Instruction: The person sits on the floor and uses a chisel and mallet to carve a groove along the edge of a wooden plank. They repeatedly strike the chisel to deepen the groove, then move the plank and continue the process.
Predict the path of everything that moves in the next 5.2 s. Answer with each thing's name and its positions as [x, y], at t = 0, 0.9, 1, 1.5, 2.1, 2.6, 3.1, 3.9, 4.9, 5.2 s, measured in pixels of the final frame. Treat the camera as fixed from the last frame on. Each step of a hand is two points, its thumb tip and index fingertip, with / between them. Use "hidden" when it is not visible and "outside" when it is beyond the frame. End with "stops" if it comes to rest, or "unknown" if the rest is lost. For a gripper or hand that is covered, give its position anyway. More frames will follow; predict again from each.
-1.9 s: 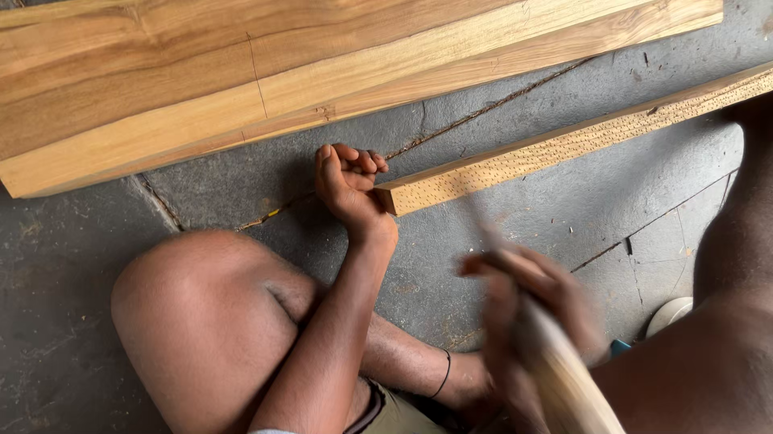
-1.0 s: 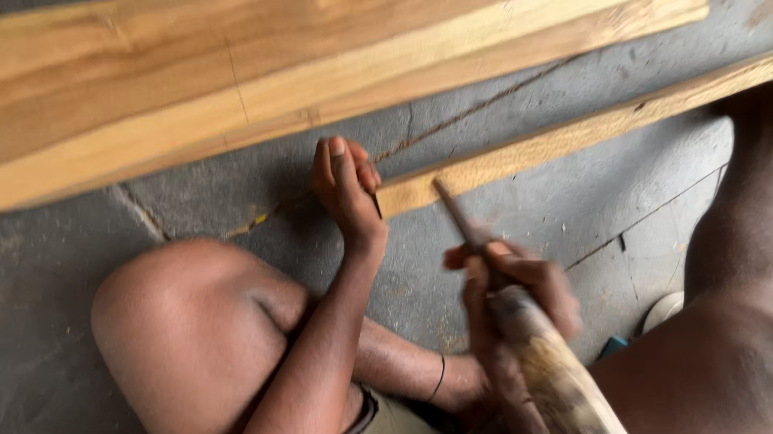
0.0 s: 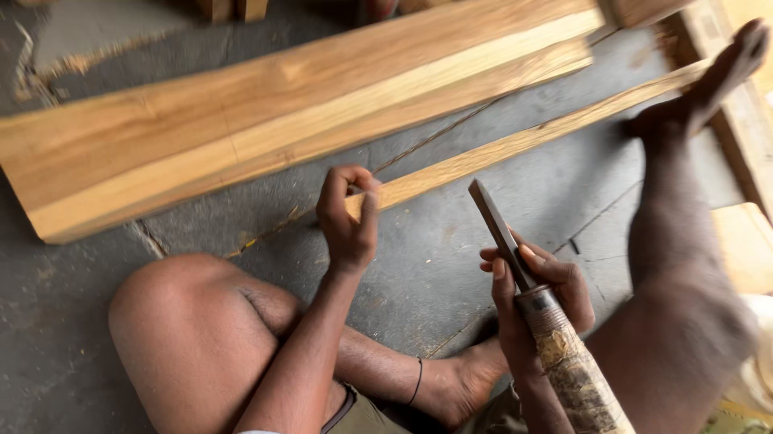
chisel with wooden handle: [550, 325] outside outside [668, 266] [674, 242] [670, 243] [657, 221] [624, 185] [607, 137] [597, 137]
narrow plank with pecked edge: [537, 135] [684, 228] [684, 228] [611, 154] [589, 141] [575, 151] [592, 153] [386, 120] [230, 166] [250, 191]
left hand: [373, 188]/[367, 184] [453, 183]/[434, 167] [572, 186]/[554, 146] [411, 229]/[396, 185] [390, 163]/[378, 168] [381, 173]/[361, 191] [360, 156]/[345, 181] unknown
right hand: [504, 264]/[526, 258] outside outside [666, 206]/[657, 210] [678, 195]/[659, 189] [662, 197]/[646, 196] [658, 193]/[637, 198] [602, 176]/[626, 155] [589, 117]/[577, 120] [568, 122]/[564, 125]

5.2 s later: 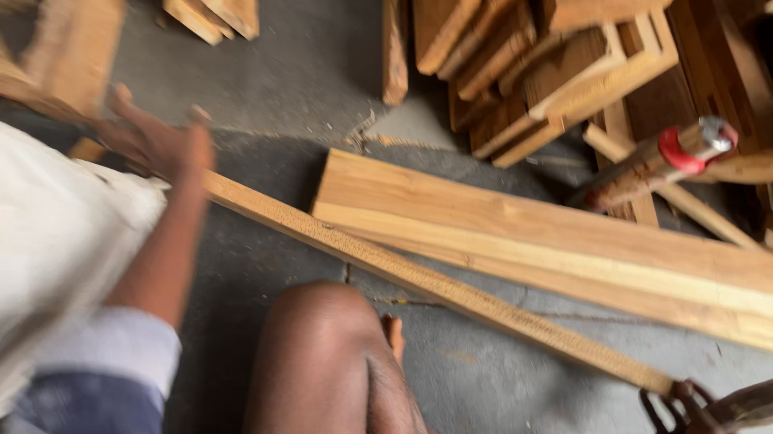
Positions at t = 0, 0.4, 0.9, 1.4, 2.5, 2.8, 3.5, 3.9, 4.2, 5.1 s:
chisel with wooden handle: [725, 412] [695, 407] hidden hidden [536, 315] [668, 345] outside outside outside outside
narrow plank with pecked edge: [405, 275] [370, 278] [391, 197] [398, 112] [342, 6] [355, 14] [382, 49] stops
two-tone plank with pale stripe: [556, 247] [556, 247] [556, 247] [556, 247] [556, 247] [556, 247] [531, 247] [511, 303] [518, 299] [459, 318]
left hand: [192, 124]/[126, 110] [263, 209]/[200, 214] [303, 14]/[284, 2] outside [370, 33]/outside [367, 82]/[349, 73] [444, 278]/[477, 191] [410, 325]/[451, 257] [473, 346]/[510, 282] [454, 364]/[502, 305]
right hand: [693, 377]/[687, 377] [658, 373]/[658, 370] [521, 372]/[522, 352] [411, 272]/[424, 240] [512, 294]/[535, 277] [639, 329]/[664, 321] [766, 419]/[769, 416] [708, 419]/[714, 430] [699, 416]/[708, 422] [710, 423]/[712, 431]

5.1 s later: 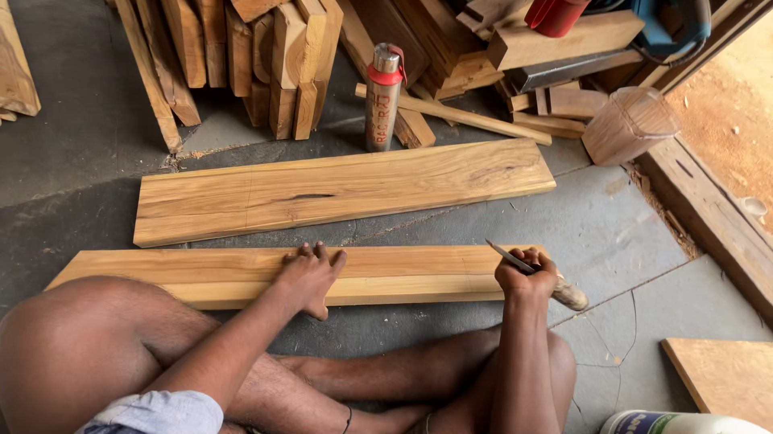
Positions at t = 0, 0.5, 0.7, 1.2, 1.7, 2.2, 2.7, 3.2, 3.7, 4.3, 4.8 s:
chisel with wooden handle: [537, 276] [575, 249] [579, 245] [558, 249] [479, 230] [424, 220] [412, 224] [402, 227] [420, 219] [475, 225] [489, 260]
two-tone plank with pale stripe: [296, 276] [285, 307] [261, 309] [269, 317] [318, 300] [46, 428] [46, 428] [46, 428] [157, 397] [182, 423] [165, 421]
left hand: [319, 318]/[338, 251] [301, 318]/[296, 288] [293, 320]/[290, 271] [353, 278]/[365, 265] [392, 267]/[391, 241] [203, 313]/[179, 296] outside outside [207, 388]/[182, 361] outside/[148, 405] outside/[142, 406]
right hand: [539, 257]/[540, 262] [598, 236]/[568, 219] [610, 234]/[564, 218] [507, 209]/[519, 207] [436, 211]/[449, 207] [390, 225]/[406, 221] [363, 212]/[378, 207] [378, 236]/[392, 232] [380, 231]/[391, 220] [419, 204]/[429, 203] [424, 252]/[438, 235]

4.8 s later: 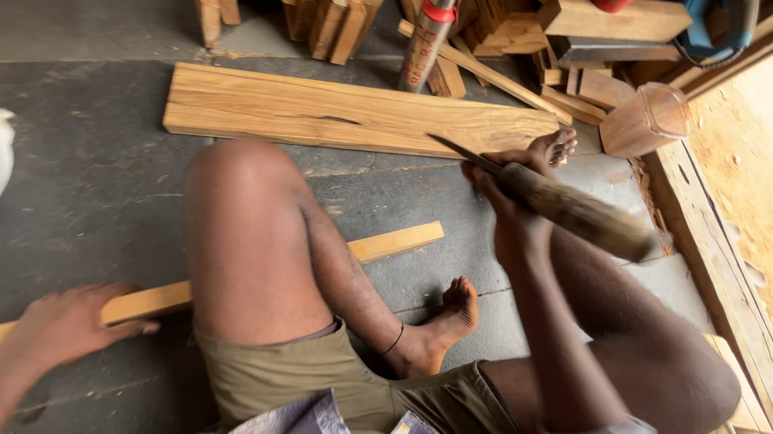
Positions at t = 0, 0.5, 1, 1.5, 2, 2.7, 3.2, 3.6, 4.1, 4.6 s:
chisel with wooden handle: [537, 193] [522, 259] [585, 243] [597, 248] [582, 254] [482, 280] [465, 292] [473, 334] [523, 345] [504, 354]
two-tone plank with pale stripe: [163, 300] [171, 288] [411, 218] [409, 238] [410, 256] [372, 267] stops
right hand: [478, 177]/[496, 164] [472, 229]/[491, 214] [535, 207]/[550, 207] [539, 207]/[557, 201] [528, 229]/[540, 221] [446, 264]/[452, 253] [457, 209]/[473, 198] [520, 128]/[516, 137] [524, 122]/[521, 134] [527, 120]/[515, 129]

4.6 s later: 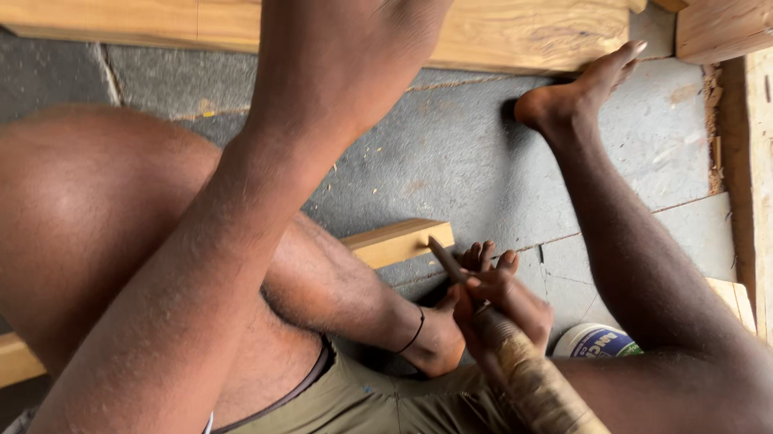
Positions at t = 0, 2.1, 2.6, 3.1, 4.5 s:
chisel with wooden handle: [505, 340] [507, 325] [537, 339] [523, 338] [525, 321]
left hand: outside/[409, 20] outside/[378, 18] unknown
right hand: [638, 48]/[599, 53] [623, 36]/[614, 60] [635, 44]/[621, 60] [636, 47]/[618, 59] [646, 67]/[629, 79]

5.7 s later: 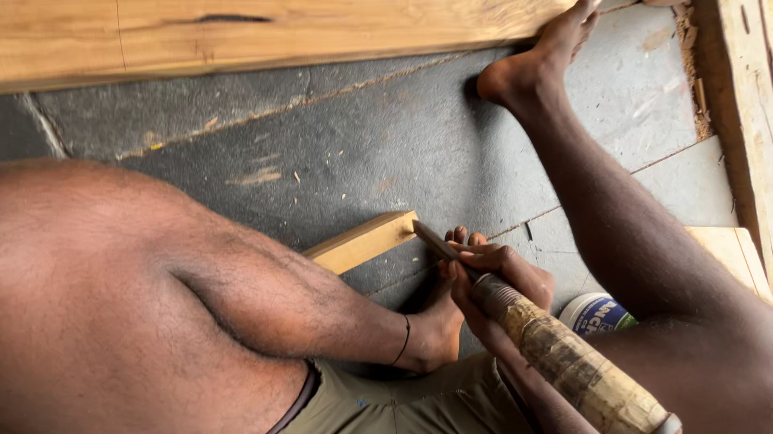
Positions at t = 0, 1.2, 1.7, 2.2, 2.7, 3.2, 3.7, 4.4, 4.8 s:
chisel with wooden handle: [513, 313] [537, 333] [523, 330] [509, 316] [520, 330] [513, 332] [533, 302] [508, 384] [505, 379]
left hand: [378, 33]/outside [362, 131]/[341, 46] [361, 135]/[343, 52] [364, 129]/[344, 51] [354, 129]/[338, 46] [355, 125]/[333, 45] [272, 44]/[244, 49] [351, 147]/[321, 100] [357, 144]/[325, 97]
right hand: [586, 6]/[585, 25] outside/[566, 13] outside/[572, 15] outside/[570, 16] [515, 8]/[570, 18] [532, 1]/[567, 16] outside/[573, 22] outside/[555, 17] outside/[552, 5]

